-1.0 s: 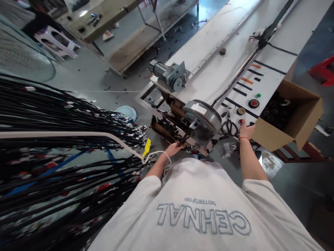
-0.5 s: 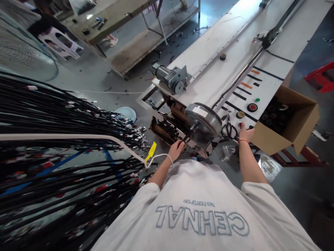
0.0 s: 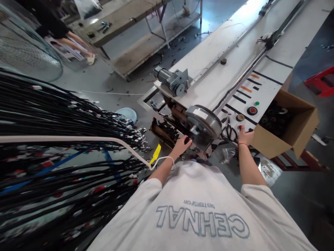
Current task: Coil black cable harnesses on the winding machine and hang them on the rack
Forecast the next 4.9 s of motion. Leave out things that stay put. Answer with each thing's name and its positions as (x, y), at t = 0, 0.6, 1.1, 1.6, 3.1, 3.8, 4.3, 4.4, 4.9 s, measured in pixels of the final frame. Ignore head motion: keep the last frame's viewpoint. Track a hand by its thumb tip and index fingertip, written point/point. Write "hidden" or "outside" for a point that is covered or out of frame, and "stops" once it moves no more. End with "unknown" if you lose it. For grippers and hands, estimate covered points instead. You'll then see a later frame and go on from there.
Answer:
black cable harness: (221, 102) (222, 101) (222, 101) (223, 101) hidden (227, 95) (228, 93) stops
left hand: (191, 141)/(190, 143) (183, 156)/(181, 159) (187, 148)/(184, 152) (191, 149)/(188, 151) unknown

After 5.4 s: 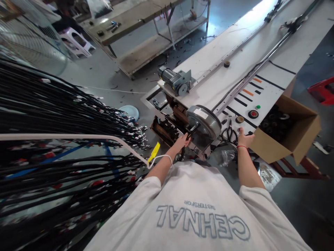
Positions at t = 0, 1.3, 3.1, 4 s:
black cable harness: (231, 93) (233, 91) (241, 87) (235, 90)
black-handled scissors: (230, 132) (230, 132) hidden (226, 138)
left hand: (189, 130)/(191, 141) (193, 134)/(192, 141) (192, 127)/(194, 132) (189, 123)/(187, 123)

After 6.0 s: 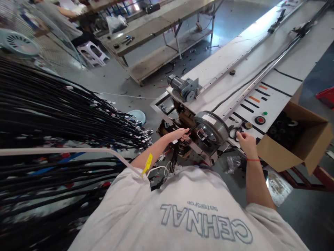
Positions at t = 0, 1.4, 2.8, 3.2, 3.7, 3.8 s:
black cable harness: (235, 93) (184, 156) (189, 145) (170, 138) outside outside
right hand: (233, 132)/(234, 138) (181, 143)/(187, 149) unknown

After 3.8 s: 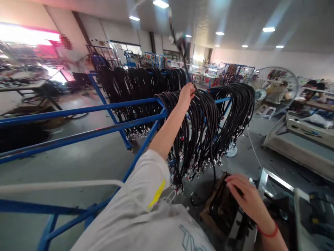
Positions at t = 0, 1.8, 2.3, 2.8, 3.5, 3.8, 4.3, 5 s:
black cable harness with colored connectors: hidden (134, 175) (138, 186) (210, 212) (302, 245) outside outside outside
left hand: (188, 89)/(191, 92) (120, 140)/(123, 151) (7, 211)/(43, 202) (220, 176)/(223, 188) (308, 247)/(277, 241) outside outside outside

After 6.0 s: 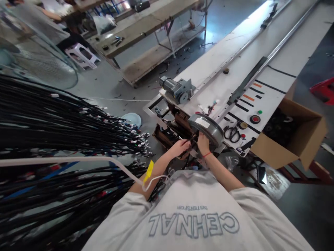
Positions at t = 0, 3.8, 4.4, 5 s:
black cable harness with colored connectors: (192, 142) (197, 137) (180, 154) (174, 162)
left hand: (192, 143)/(188, 148) (202, 137)/(196, 131) (175, 162)/(175, 165) (171, 170)/(168, 173)

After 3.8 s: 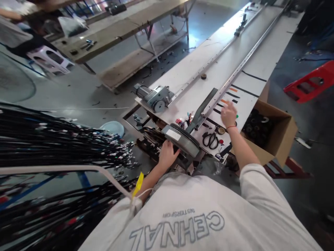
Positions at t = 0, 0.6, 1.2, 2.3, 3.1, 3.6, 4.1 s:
black cable harness with colored connectors: (175, 146) (159, 166) (154, 176) (171, 156) (163, 164) stops
left hand: (179, 147)/(174, 139) (153, 176)/(154, 179) (149, 185)/(146, 189) (172, 156)/(171, 157) (163, 167)/(162, 173) (166, 169)/(168, 171) (165, 168)/(165, 169)
right hand: (221, 110)/(222, 104) (229, 116)/(236, 114) (229, 125)/(236, 121) (224, 137)/(234, 140) unknown

